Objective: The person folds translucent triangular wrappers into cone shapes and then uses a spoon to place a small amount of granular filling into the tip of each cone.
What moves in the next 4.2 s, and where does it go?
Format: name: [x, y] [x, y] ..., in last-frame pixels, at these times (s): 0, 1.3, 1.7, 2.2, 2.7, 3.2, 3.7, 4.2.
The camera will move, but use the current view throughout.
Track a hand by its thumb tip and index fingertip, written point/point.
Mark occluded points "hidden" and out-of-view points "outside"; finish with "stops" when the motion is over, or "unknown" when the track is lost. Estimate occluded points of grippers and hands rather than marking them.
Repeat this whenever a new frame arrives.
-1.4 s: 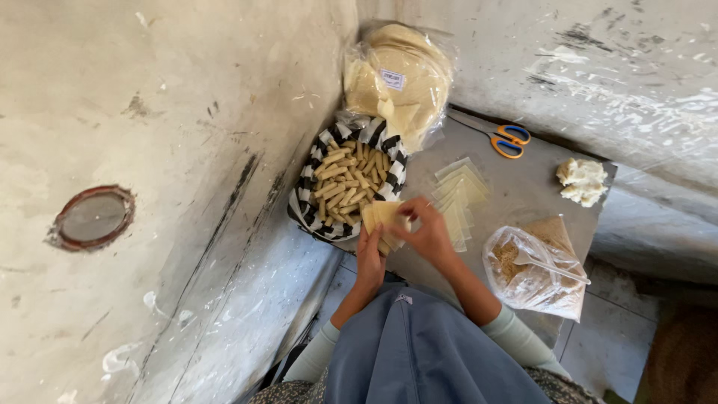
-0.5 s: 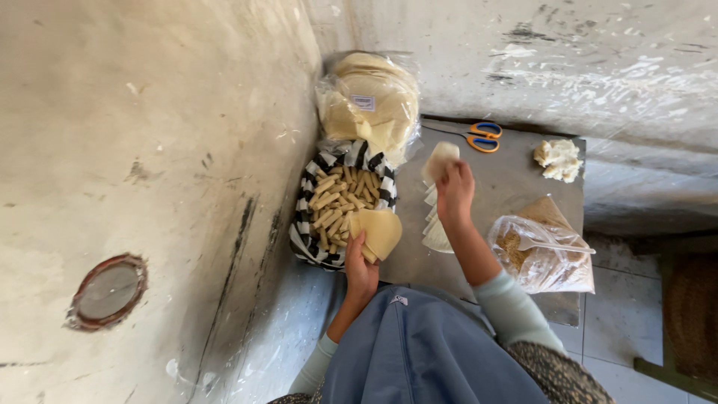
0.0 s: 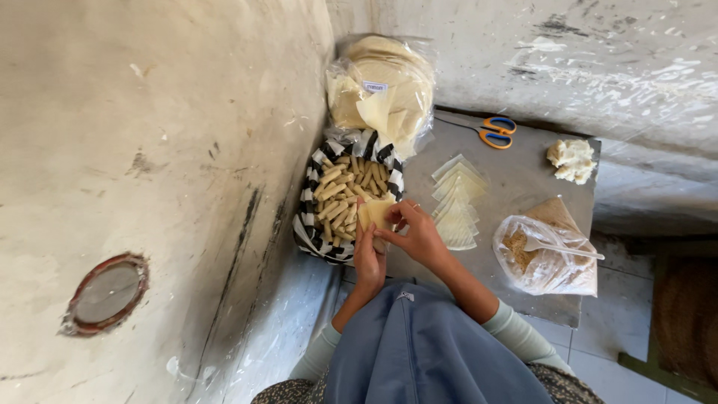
stack of triangular wrappers: [377, 217] [391, 235] [394, 235] [397, 235] [408, 234] [405, 233] [409, 233] [414, 229]
translucent triangular wrapper: hidden [463, 205] [445, 228] [449, 235] hidden hidden hidden hidden
left hand: [369, 224]/[361, 199] [378, 238]/[372, 215] [380, 236]/[377, 215] [384, 235]/[380, 216] [394, 235]/[394, 213] [411, 238]/[397, 213] [423, 241]/[405, 211] [429, 242]/[410, 209]
right hand: [380, 231]/[389, 218] [465, 220]/[462, 208] [453, 245]/[447, 233] [441, 253]/[439, 237] [419, 247]/[426, 237] [423, 245]/[420, 240] [431, 241]/[427, 240] [428, 240]/[426, 240]

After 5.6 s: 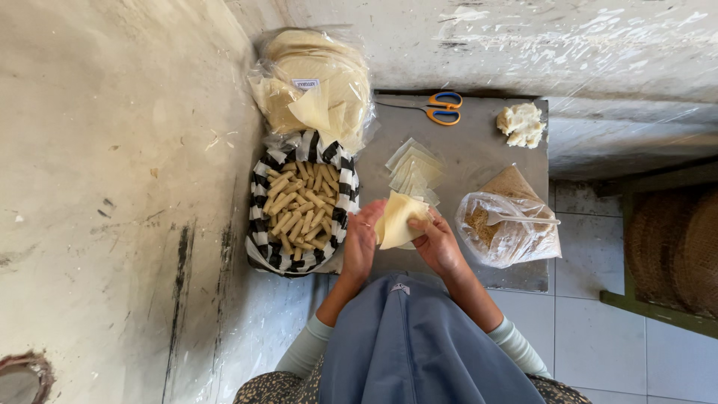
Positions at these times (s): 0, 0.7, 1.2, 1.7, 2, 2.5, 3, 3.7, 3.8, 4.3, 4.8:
stack of triangular wrappers: [401, 220] [393, 218] [376, 217] [324, 217] [325, 219] [336, 217] [341, 211] [361, 224] [355, 230] [357, 244] [341, 239]
small stack of triangular wrappers: hidden hidden hidden [379, 200] [371, 189] [319, 110] [327, 118] stops
translucent triangular wrapper: hidden hidden hidden hidden hidden hidden hidden hidden [376, 219] [381, 236] [407, 238]
left hand: [349, 215]/[376, 204] [374, 216]/[384, 207] [356, 214]/[359, 212] [307, 216]/[306, 205] [312, 216]/[313, 207] [322, 213]/[325, 203] [332, 207]/[341, 202] [353, 228]/[354, 224] [350, 234]/[350, 229] [349, 248]/[351, 236] [333, 237]/[333, 235]
right hand: [415, 220]/[407, 205] [405, 224]/[406, 203] [407, 209]/[408, 200] [382, 194]/[383, 184] [368, 182]/[369, 166] [333, 118]/[320, 98] [354, 201]/[356, 194] [382, 218]/[375, 215] [388, 220]/[378, 220] [391, 232]/[382, 225] [412, 230]/[411, 220]

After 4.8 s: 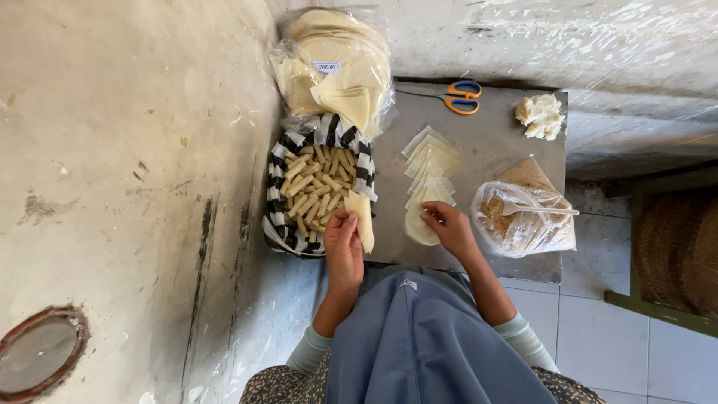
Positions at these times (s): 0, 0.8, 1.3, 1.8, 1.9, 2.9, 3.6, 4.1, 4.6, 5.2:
stack of triangular wrappers: [359, 219] [377, 226] [397, 244] [404, 236] [465, 250] [440, 231] [450, 246] [447, 242] [421, 238] [419, 262]
left hand: [351, 217]/[351, 215] [360, 227]/[361, 226] [382, 235]/[387, 233] [366, 231]/[369, 233] [366, 229]/[366, 229] [371, 221]/[373, 221] [447, 286]/[444, 270] [420, 238]/[430, 240] [394, 218]/[421, 234] [415, 227]/[397, 254]
right hand: [427, 215]/[426, 206] [431, 219]/[439, 205] [411, 232]/[406, 216] [435, 232]/[434, 227] [485, 244]/[473, 234] [430, 209]/[423, 214] [458, 220]/[468, 208] [469, 211]/[485, 199] [437, 211]/[435, 192] [422, 234]/[418, 233]

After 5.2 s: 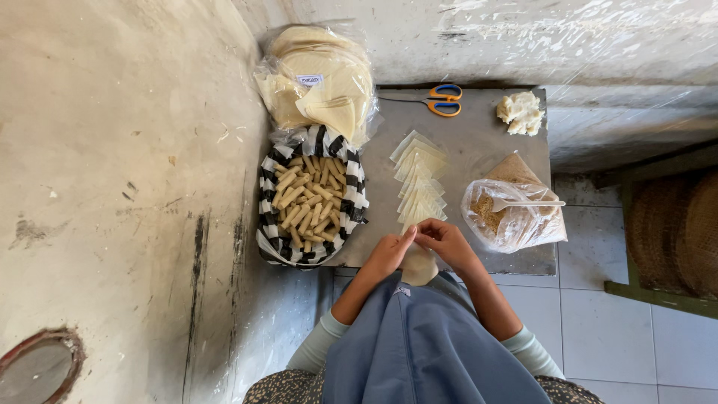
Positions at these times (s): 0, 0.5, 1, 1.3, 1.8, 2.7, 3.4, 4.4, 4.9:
stack of triangular wrappers: [418, 263] [394, 247] [379, 232] [387, 234] [412, 239] [418, 249] [419, 236] [428, 252] hidden
left hand: [412, 228]/[396, 257] [388, 231]/[382, 250] [376, 225]/[374, 222] [384, 232]/[383, 217] [405, 237]/[393, 206] [380, 228]/[429, 222] [417, 231]/[423, 211] [424, 236]/[414, 224] [423, 241]/[415, 232]
right hand: [419, 235]/[415, 234] [425, 227]/[433, 221] [424, 227]/[435, 220] [424, 227]/[437, 217] [414, 231]/[411, 227] [449, 227]/[448, 206] [430, 232]/[433, 230] [444, 248]/[453, 241] [376, 153]/[378, 148]

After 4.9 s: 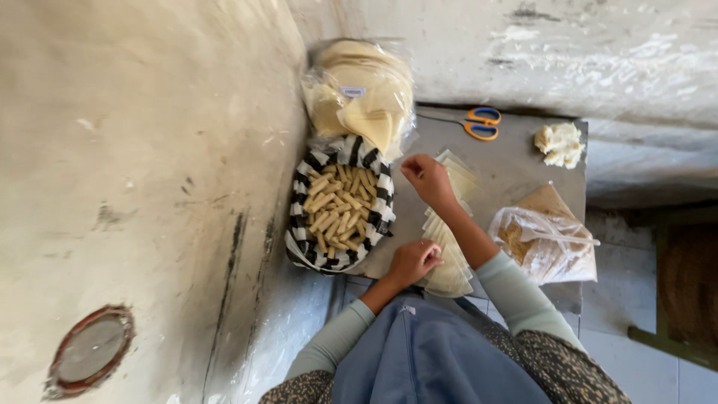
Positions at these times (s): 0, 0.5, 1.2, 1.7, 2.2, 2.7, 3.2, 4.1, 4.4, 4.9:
translucent triangular wrapper: hidden [403, 135] [407, 219] [406, 247] [415, 266] [444, 290] [446, 288] [458, 290] stops
left hand: [443, 262]/[435, 251] [441, 255]/[433, 245] [395, 217]/[402, 207] [401, 238]/[404, 234] [403, 254]/[405, 251] [398, 275]/[394, 259] [433, 290]/[427, 278] [432, 288]/[431, 282] [436, 285]/[433, 278] [436, 286]/[433, 273]
right hand: [406, 169]/[409, 165] [401, 136]/[408, 134] [433, 211]/[427, 198] [415, 243]/[413, 237] [424, 260]/[417, 252] [450, 281]/[447, 272] [451, 291]/[456, 275] [573, 206]/[581, 197] [591, 186]/[584, 154] [584, 178]/[563, 151]

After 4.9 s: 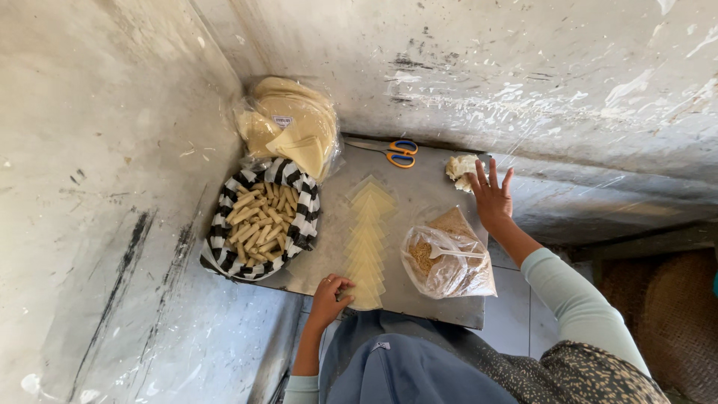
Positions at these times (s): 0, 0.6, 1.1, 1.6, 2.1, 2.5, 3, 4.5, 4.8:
left hand: [352, 299]/[350, 286] [353, 300]/[351, 290] [360, 288]/[346, 264] [377, 284]/[349, 250] stops
right hand: [489, 196]/[468, 172] [479, 203]/[476, 189] [381, 272]/[386, 282] [379, 276]/[371, 263] [391, 279]/[366, 261] [399, 281]/[377, 260] [388, 284]/[369, 262] [395, 244]/[362, 244] [393, 236]/[362, 232]

